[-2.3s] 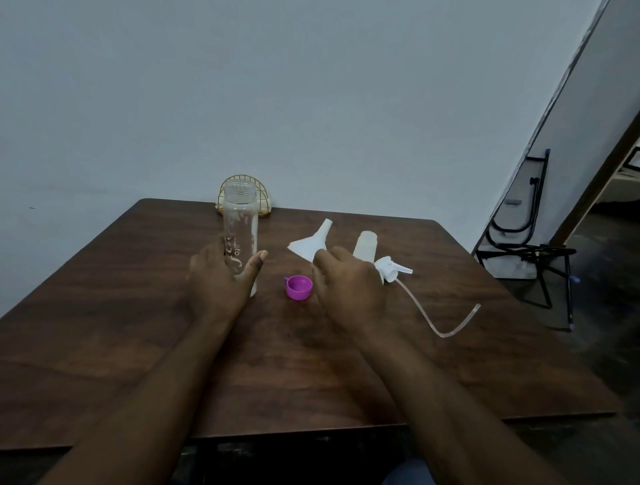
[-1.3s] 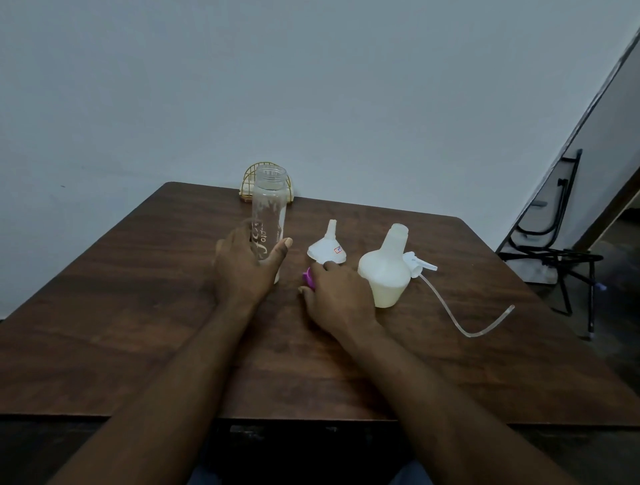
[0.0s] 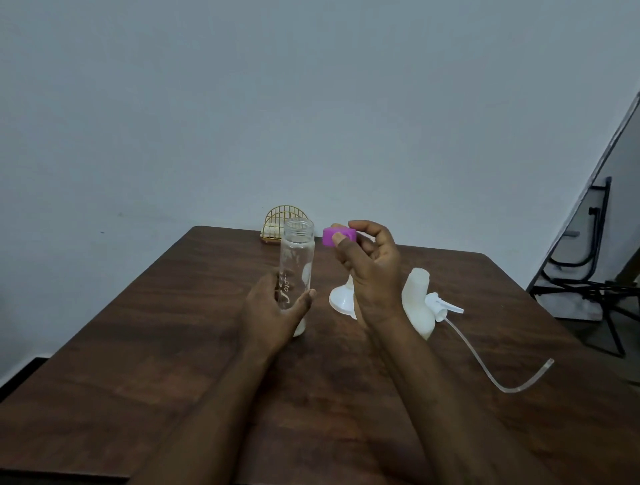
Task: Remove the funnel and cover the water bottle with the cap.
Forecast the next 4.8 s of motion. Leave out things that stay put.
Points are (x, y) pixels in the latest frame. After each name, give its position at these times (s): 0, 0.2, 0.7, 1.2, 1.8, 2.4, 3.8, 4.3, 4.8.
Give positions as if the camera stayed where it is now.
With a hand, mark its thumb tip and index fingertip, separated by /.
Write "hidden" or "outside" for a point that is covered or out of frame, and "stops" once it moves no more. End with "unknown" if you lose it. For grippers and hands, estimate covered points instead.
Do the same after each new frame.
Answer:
clear water bottle: (295, 275) (296, 273) (302, 275) (305, 276) (310, 279) (287, 275) stops
purple bottle cap: (338, 236) (331, 226) (307, 226) (309, 227) (318, 230) (327, 244) (320, 257) stops
left hand: (311, 290)/(290, 279) (314, 288)/(293, 277) (315, 291)/(298, 272) (323, 291)/(299, 269) (328, 289)/(303, 270) (303, 288)/(282, 256) (286, 290)/(272, 257) stops
right hand: (337, 239)/(349, 227) (330, 233)/(338, 221) (312, 234)/(315, 218) (313, 234)/(316, 217) (325, 236)/(323, 219) (322, 252)/(336, 238) (325, 260)/(335, 233) (316, 259)/(327, 243) (318, 256)/(330, 241)

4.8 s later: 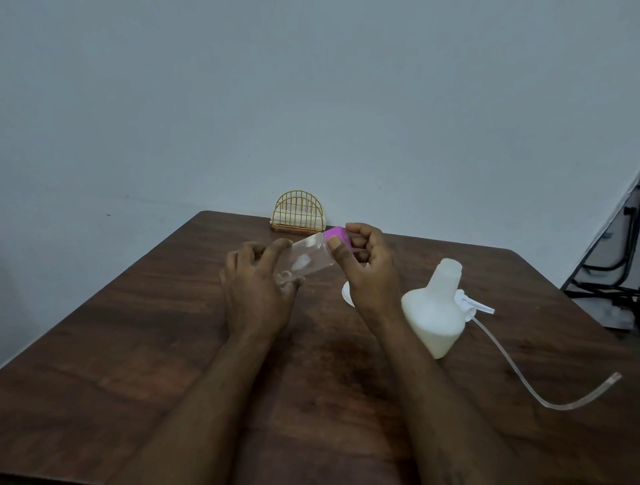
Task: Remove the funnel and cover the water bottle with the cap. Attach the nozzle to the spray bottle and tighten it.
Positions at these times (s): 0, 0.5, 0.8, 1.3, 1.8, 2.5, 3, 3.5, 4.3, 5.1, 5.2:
clear water bottle: (292, 264) (291, 263) (293, 262) (295, 264) (304, 266) (313, 270) stops
purple bottle cap: (337, 240) (336, 240) (337, 239) (340, 241) (346, 225) (319, 209) stops
white spray nozzle with tube: (469, 305) (469, 305) (469, 305) (469, 305) (469, 305) (469, 305) (467, 305) (465, 306) (524, 178) (610, 122) (610, 125)
left hand: (298, 281)/(283, 243) (299, 281)/(284, 243) (300, 280)/(285, 244) (304, 283)/(287, 246) (325, 279)/(297, 243) (329, 272)/(273, 239) (427, 345)/(397, 296) (456, 341)/(425, 276) (452, 341)/(429, 286) stops
right hand: (333, 239)/(346, 225) (336, 244)/(347, 221) (340, 238)/(350, 222) (339, 245)/(346, 221) (345, 231)/(352, 223) (363, 283)/(370, 278) (468, 296)/(468, 301) (457, 314)/(459, 300) (527, 200)/(519, 197) (592, 146)/(577, 134) (593, 147)/(578, 137)

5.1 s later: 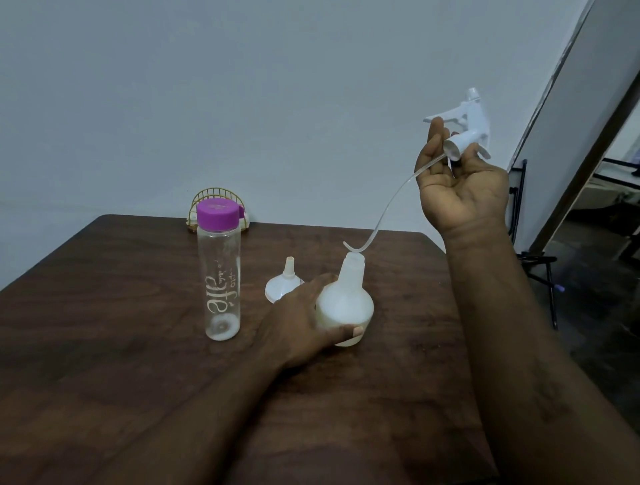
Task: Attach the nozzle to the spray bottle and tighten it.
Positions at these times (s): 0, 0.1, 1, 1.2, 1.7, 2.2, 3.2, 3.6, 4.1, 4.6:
white spray nozzle with tube: (470, 127) (470, 129) (477, 131) (474, 139) (446, 181) (401, 182) (346, 230) (354, 235) stops
left hand: (362, 326)/(340, 277) (362, 327)/(340, 279) (356, 321)/(329, 271) (356, 322)/(327, 271) (356, 325)/(330, 277) (356, 326)/(337, 278) (359, 325)/(342, 276) (364, 325)/(335, 283) (359, 332)/(332, 280) (363, 330)/(332, 278)
right hand: (458, 147)/(448, 137) (459, 148)/(449, 139) (469, 151)/(451, 140) (468, 153)/(452, 144) (435, 189)/(429, 182) (404, 201)/(395, 195) (354, 251)/(344, 243) (342, 251)/(349, 244) (339, 256)/(355, 247) (343, 259)/(351, 252)

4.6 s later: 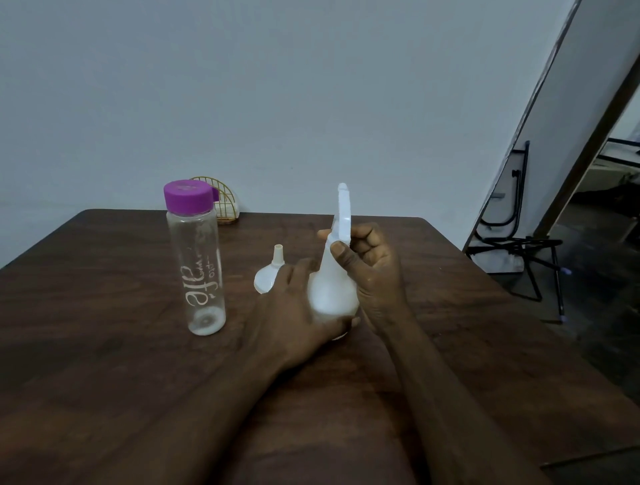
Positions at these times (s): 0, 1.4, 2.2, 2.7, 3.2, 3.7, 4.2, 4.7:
left hand: (357, 318)/(323, 265) (355, 325)/(317, 272) (339, 324)/(332, 272) (341, 326)/(332, 280) (360, 324)/(319, 264) (362, 322)/(319, 274) stops
right hand: (332, 243)/(341, 235) (336, 237)/(336, 231) (339, 235)/(334, 230) (342, 236)/(335, 231) (334, 246)/(345, 234) (344, 241)/(361, 233) (336, 252)/(356, 221) (339, 248)/(350, 221)

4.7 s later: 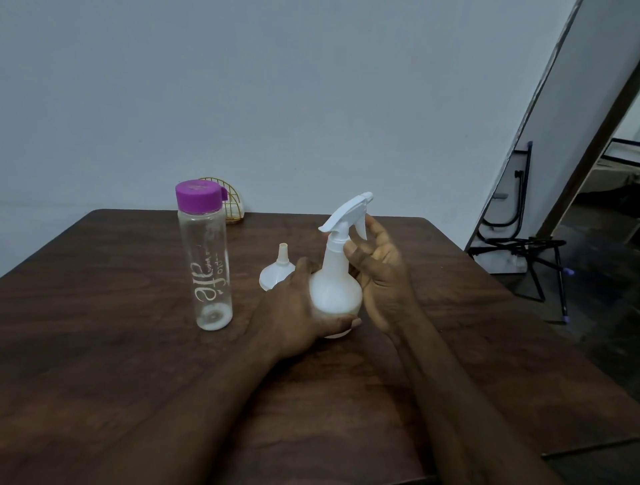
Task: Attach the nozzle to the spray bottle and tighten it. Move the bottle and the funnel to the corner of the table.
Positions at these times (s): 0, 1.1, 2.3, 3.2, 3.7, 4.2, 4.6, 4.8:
clear water bottle: (206, 264) (206, 264) (206, 264) (206, 264) (206, 264) (214, 238) (237, 208) (247, 196)
purple bottle cap: (200, 196) (200, 196) (200, 196) (200, 196) (200, 196) (216, 182) (237, 163) (248, 155)
small white funnel: (277, 271) (277, 271) (277, 271) (277, 271) (277, 271) (272, 268) (271, 242) (280, 227)
translucent white spray bottle: (335, 291) (332, 290) (332, 288) (345, 286) (352, 280) stops
white spray nozzle with tube: (347, 216) (353, 215) (348, 216) (365, 213) stops
left hand: (364, 320)/(325, 271) (349, 314)/(328, 261) (361, 314)/(316, 266) (301, 268)/(299, 270) (236, 263)/(176, 252) (231, 260)/(203, 244) (251, 229)/(231, 217) (258, 215)/(239, 200)
right hand: (343, 246)/(353, 220) (331, 243)/(372, 215) (321, 251)/(352, 237) (341, 252)/(363, 239) (329, 273)/(353, 270) (264, 268)/(285, 237) (278, 232)/(289, 227) (288, 220)/(297, 217)

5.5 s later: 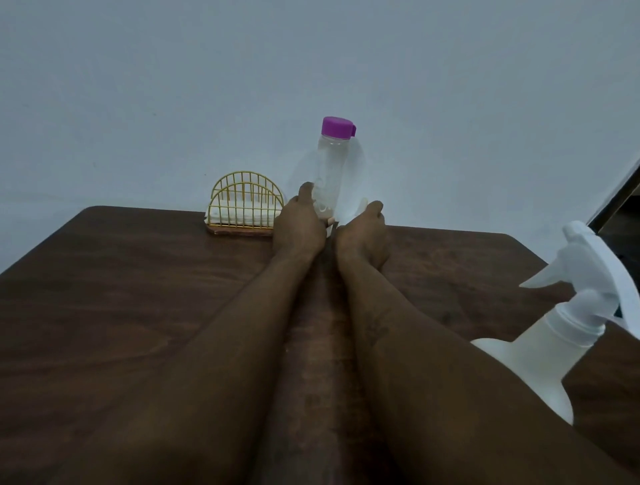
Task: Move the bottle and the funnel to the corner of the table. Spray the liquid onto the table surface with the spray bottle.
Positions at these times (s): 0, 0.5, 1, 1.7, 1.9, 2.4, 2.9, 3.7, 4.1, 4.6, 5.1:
small white funnel: (356, 214) (365, 230) stops
translucent white spray bottle: (528, 370) (528, 370) (528, 370) (528, 370) (528, 370) (528, 370) (528, 370) (520, 407) outside outside outside
white spray nozzle with tube: (592, 278) (592, 278) (592, 278) (592, 278) (592, 278) (592, 278) (592, 278) (599, 290) outside outside outside
gold wire napkin holder: (245, 205) (256, 199) (240, 215) (131, 444) outside outside stops
left hand: (326, 218)/(309, 185) (268, 201)/(247, 175) (223, 193)/(228, 197) (90, 379)/(98, 358) (20, 484)/(38, 434) (422, 463)/(420, 418) (481, 449)/(456, 377) (540, 455)/(487, 366) (517, 415)/(460, 374) (362, 363)/(376, 349) (379, 352)/(379, 355)
right hand: (354, 222)/(370, 213) (323, 215)/(336, 198) (269, 224)/(278, 202) (199, 413)/(215, 347) outside/(196, 394) (427, 448)/(427, 433) (548, 390)/(610, 375) (523, 298)/(519, 297) (609, 368)/(565, 338) (633, 444)/(585, 400) (586, 420)/(555, 378)

